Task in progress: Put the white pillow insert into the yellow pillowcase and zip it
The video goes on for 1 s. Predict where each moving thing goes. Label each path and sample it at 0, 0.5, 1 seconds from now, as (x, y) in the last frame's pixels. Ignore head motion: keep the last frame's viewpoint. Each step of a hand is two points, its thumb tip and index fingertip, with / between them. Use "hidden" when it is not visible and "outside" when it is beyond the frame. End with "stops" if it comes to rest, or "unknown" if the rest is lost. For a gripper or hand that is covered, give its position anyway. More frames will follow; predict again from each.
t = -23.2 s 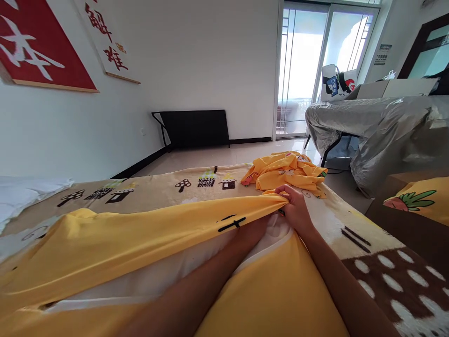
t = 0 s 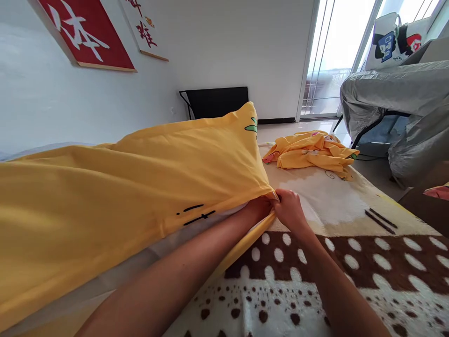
yellow pillowcase: (140, 197) (136, 203) (88, 230)

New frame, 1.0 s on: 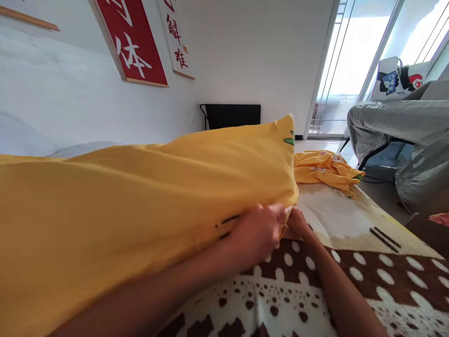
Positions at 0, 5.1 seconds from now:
yellow pillowcase: (147, 211) (290, 271)
left hand: (275, 219)/(282, 221) (183, 222)/(185, 237)

